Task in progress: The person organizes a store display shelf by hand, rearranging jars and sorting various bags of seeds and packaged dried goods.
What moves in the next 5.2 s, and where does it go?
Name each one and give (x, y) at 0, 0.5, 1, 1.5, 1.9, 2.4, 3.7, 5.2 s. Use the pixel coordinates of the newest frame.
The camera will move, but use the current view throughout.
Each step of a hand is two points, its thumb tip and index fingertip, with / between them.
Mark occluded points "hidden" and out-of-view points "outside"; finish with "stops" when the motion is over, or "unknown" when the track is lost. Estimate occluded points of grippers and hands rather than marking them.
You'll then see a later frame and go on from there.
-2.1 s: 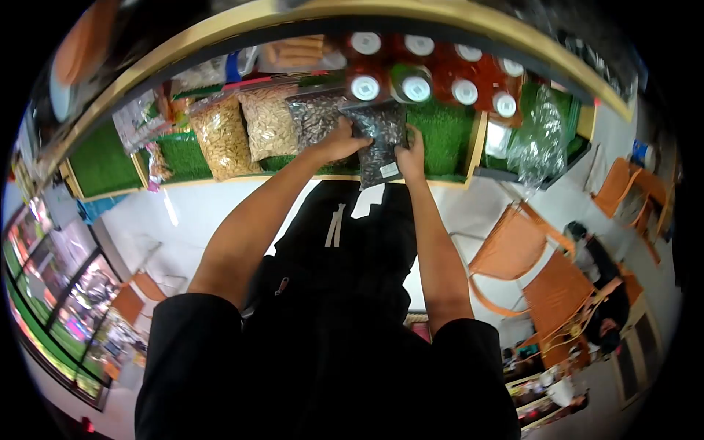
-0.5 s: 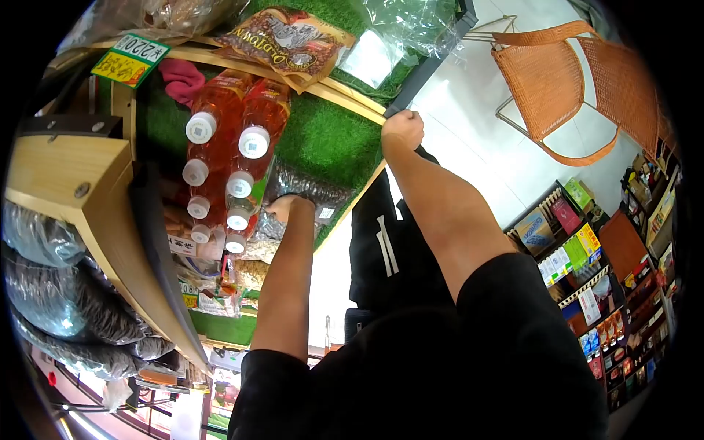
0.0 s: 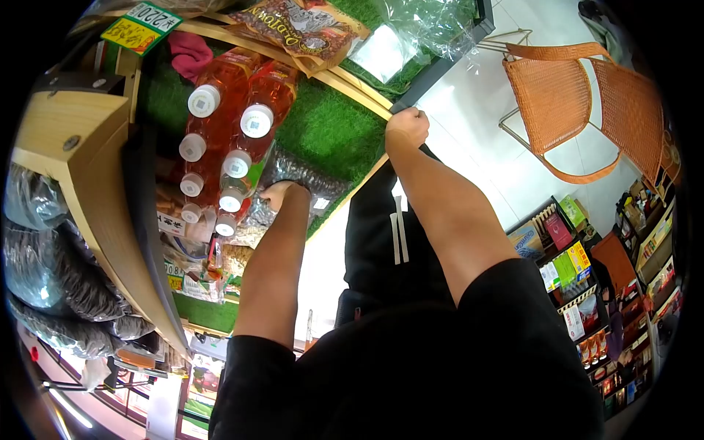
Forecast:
bag of striped seeds with white label: hidden hidden hidden hidden hidden hidden (47, 299) (340, 192)
left hand: (259, 197)/(278, 198) (263, 199)/(274, 199) (262, 197)/(273, 195) (261, 197)/(273, 194) (262, 196)/(274, 196) (263, 196)/(274, 189) (125, 319)/(88, 349) (373, 251)/(359, 240)
right hand: (417, 110)/(411, 113) (417, 110)/(410, 114) (415, 112)/(408, 115) (415, 113)/(408, 114) (416, 114)/(408, 115) (438, 149)/(431, 148) outside (391, 240)/(369, 209)

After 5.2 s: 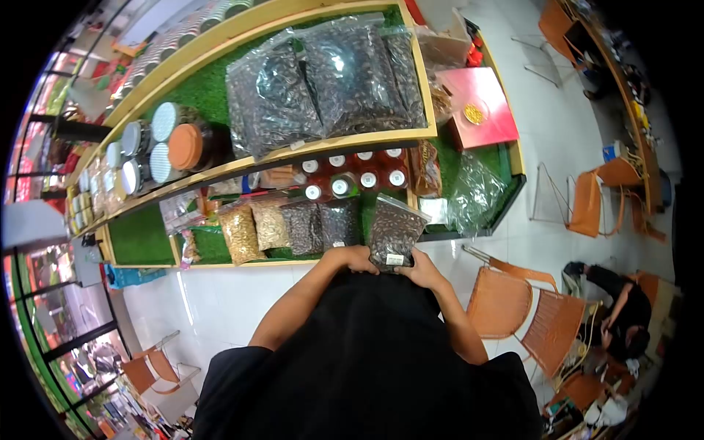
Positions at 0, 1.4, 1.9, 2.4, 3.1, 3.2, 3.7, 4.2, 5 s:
bag of striped seeds with white label: (395, 232) (378, 217) stops
clear bag of black seeds: (350, 75) (370, 66) (361, 80) (368, 219) (280, 260) (259, 247) (265, 228) (251, 224) (251, 224)
clear bag of dark seeds: (275, 97) (275, 97) (275, 97) (275, 97) (275, 97) (275, 97) (275, 97) (275, 97) (271, 170)
left hand: (376, 274)/(366, 268) (311, 203)/(310, 167) (351, 162)/(316, 118) (362, 273)/(332, 211) (284, 285)/(264, 260) (263, 272)/(241, 246) (261, 251)/(249, 238) (268, 222)/(267, 213) (290, 224)/(260, 186)
right hand: (397, 269)/(399, 249) (360, 124)/(386, 70) (367, 134)/(383, 91) (382, 277)/(383, 259) (283, 264)/(279, 254) (263, 254)/(256, 245) (307, 267)/(304, 260) (300, 157)/(298, 133) (307, 219)/(286, 199)

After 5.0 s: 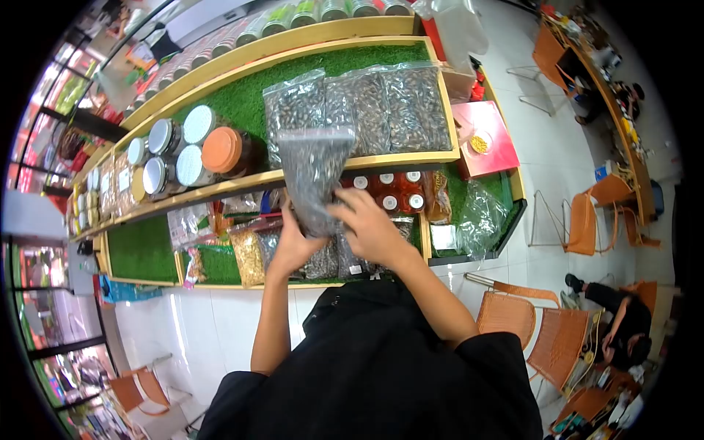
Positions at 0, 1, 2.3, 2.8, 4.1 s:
clear bag of dark seeds: (315, 179) (304, 255) (314, 247) stops
clear bag of striped seeds: (295, 108) (295, 108) (295, 108) (295, 121) (314, 249)
left hand: (326, 235)/(298, 196) (298, 283)/(284, 259) (294, 241)/(292, 233) (300, 171)/(272, 146) (319, 276)/(319, 255)
right hand: (350, 227)/(333, 205) (322, 270)/(316, 253) (314, 119)/(315, 101) (300, 101)/(314, 82) (326, 237)/(324, 233)

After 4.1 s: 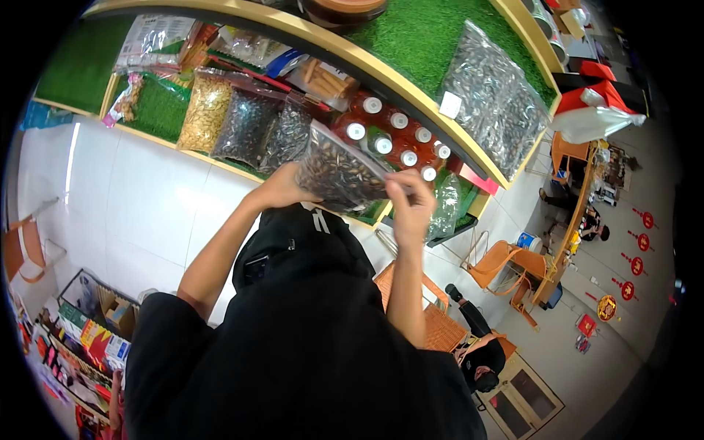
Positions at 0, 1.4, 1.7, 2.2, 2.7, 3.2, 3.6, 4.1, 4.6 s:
clear bag of striped seeds: (479, 82) (475, 76) (475, 74) (474, 75) (474, 77) (496, 87) (511, 184) (476, 181) (364, 226)
left hand: (320, 201)/(326, 173) (457, 68)/(440, 47) (470, 76)/(445, 58) (469, 77)/(445, 70) (475, 81)/(458, 53) (504, 114)/(498, 92) (504, 219)/(527, 210) (478, 221)/(482, 201) (365, 232)/(363, 221)
right hand: (388, 182)/(387, 176) (516, 139)/(524, 127) (495, 134)/(505, 123) (491, 131)/(501, 122) (492, 131)/(506, 120) (495, 130)/(513, 119) (494, 131)/(517, 117) (501, 125)/(513, 117) (393, 221)/(375, 217)

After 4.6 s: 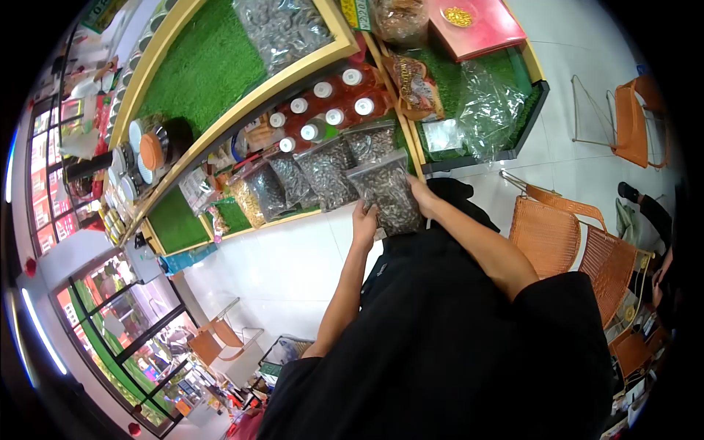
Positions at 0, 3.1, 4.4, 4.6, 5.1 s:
clear bag of striped seeds: (388, 195) (378, 156) stops
clear bag of striped seeds: (283, 27) hidden (377, 162) (382, 159) (388, 149)

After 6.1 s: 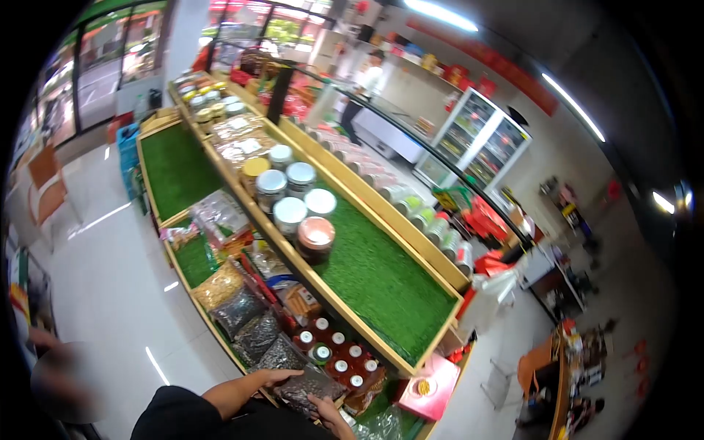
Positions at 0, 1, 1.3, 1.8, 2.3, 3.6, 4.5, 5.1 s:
clear bag of striped seeds: (280, 356) (280, 356) (280, 356) (280, 356) (280, 356) (280, 365) (279, 358) (383, 290)
clear bag of striped seeds: (309, 390) (425, 313) (419, 321) (421, 331) (411, 324) stops
left hand: (304, 377)/(302, 387) (411, 322)/(408, 301) (409, 319)/(411, 307) (432, 317)/(437, 292) (423, 336)/(432, 316) (286, 350)/(293, 341) (268, 341)/(259, 346) (343, 295)/(343, 286)
right hand: (308, 394)/(309, 398) (416, 352)/(428, 337) (414, 351)/(432, 335) (410, 353)/(423, 338) (372, 403)/(381, 400) (271, 388)/(286, 392) (287, 356)/(293, 363) (372, 320)/(388, 315)

